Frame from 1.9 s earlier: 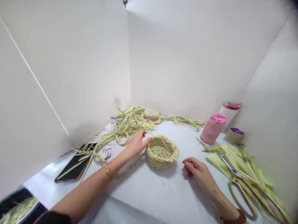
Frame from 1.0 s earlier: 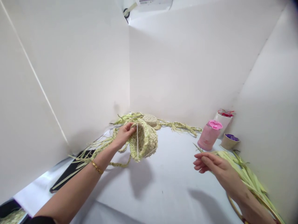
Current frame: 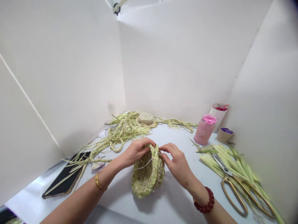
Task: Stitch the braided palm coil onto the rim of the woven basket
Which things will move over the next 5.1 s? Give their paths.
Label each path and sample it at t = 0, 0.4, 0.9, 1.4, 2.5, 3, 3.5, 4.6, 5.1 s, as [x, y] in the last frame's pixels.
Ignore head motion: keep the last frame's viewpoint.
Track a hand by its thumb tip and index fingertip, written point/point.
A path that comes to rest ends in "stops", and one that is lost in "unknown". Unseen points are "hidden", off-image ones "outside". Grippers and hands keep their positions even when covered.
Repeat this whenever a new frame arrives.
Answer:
round woven palm basket: [148, 171] [151, 172] [144, 174] [153, 170] [156, 166] [153, 166] [150, 167] [168, 163] [169, 167]
needle with white thread: [160, 151] [169, 150] [189, 143] [181, 149] [184, 142] [188, 139] [247, 153] [166, 160] [158, 149]
left hand: [149, 148]/[155, 148] [154, 148]/[158, 146] [154, 150]/[157, 146] [166, 149]/[170, 149] [174, 153]/[172, 156] [168, 152]/[165, 155] [168, 152]/[165, 155] [159, 162]/[173, 164] [128, 173]/[145, 145]
right hand: [163, 154]/[159, 152] [175, 147]/[173, 151] [187, 153]/[189, 156] [187, 138]/[186, 141] [187, 139]/[188, 142] [191, 137]/[192, 140] [257, 135]/[252, 133] [177, 148]/[181, 154] [176, 149]/[181, 154]

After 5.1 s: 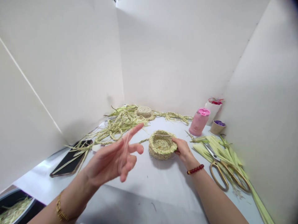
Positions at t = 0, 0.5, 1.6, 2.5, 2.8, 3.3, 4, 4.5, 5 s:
round woven palm basket: [162, 145] [160, 149] [161, 146] [155, 155] [155, 155] [155, 155] [162, 161] [156, 161] hidden
braided palm coil strand: [142, 141] [142, 141] [118, 147] [122, 151] stops
needle with white thread: [154, 136] [174, 133] [180, 169] [184, 133] [179, 136] [184, 134] [169, 148] [166, 149] [161, 151]
left hand: [128, 147]/[142, 129] [130, 128]/[138, 122] [156, 148]/[158, 148] [131, 129]/[132, 135] [155, 167]/[154, 181] [100, 115]/[101, 120] [163, 159]/[159, 151] [143, 148]/[145, 153] [86, 175]/[89, 180]

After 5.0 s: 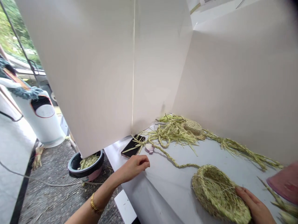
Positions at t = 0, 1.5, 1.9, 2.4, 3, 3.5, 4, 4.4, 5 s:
round woven palm basket: hidden [219, 188] [214, 186] [212, 188] [212, 187] [212, 192] stops
needle with white thread: [234, 187] [240, 182] [236, 180] [239, 177] [269, 176] [229, 175] [236, 174] [255, 177] [272, 185]
left hand: [148, 164]/[149, 169] [237, 175]/[245, 176] [229, 171]/[229, 174] [221, 169]/[220, 172] [217, 167]/[214, 170] [220, 170]/[222, 174] [217, 171]/[214, 174] stops

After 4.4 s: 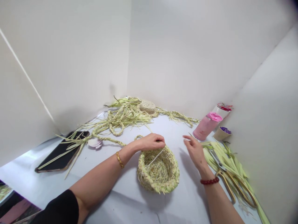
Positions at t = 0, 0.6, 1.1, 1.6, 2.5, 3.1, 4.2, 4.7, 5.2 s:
round woven palm basket: [158, 169] [158, 169] [158, 170] [159, 169] [158, 171] [158, 171] [163, 170] stops
needle with white thread: [186, 138] [194, 140] [170, 147] [171, 146] [172, 145] [169, 145] stops
right hand: [187, 142]/[185, 139] [197, 142]/[194, 143] [170, 149]/[172, 154] unknown

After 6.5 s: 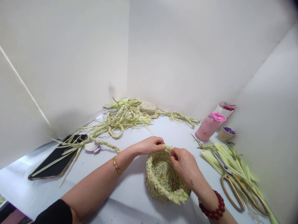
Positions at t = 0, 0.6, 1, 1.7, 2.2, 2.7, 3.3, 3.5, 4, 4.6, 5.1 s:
needle with white thread: [171, 152] [170, 152] [170, 152] [169, 152] [169, 151] [170, 153] [169, 148] [170, 150] [170, 146] [172, 122] [184, 124]
right hand: [176, 157]/[174, 162] [175, 155]/[172, 159] [174, 155]/[172, 159] [173, 153]/[171, 157] [172, 154]/[171, 158] [173, 155]/[171, 160] [173, 151]/[173, 156] [174, 153]/[173, 157] [172, 149]/[173, 153] [173, 120]/[172, 126] [184, 126]/[184, 124]

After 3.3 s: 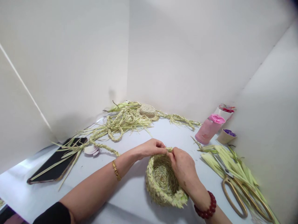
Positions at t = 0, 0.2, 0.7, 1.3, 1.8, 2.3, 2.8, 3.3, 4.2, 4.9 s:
round woven palm basket: [166, 178] [167, 178] [167, 179] [169, 180] [169, 181] [169, 181] [169, 181] [169, 180] [169, 184] [168, 184]
needle with white thread: [169, 151] [170, 152] [169, 149] [171, 125] [183, 127] [190, 125] [168, 148] [184, 132] [186, 133] [168, 147]
right hand: [172, 153]/[173, 159] [174, 156]/[173, 160] [172, 152]/[173, 156] [172, 122]/[171, 129] [183, 129]/[183, 126] [190, 128]/[190, 130] [170, 150]/[168, 151] [187, 132]/[186, 135] [188, 133]/[188, 135] [168, 150]/[170, 152]

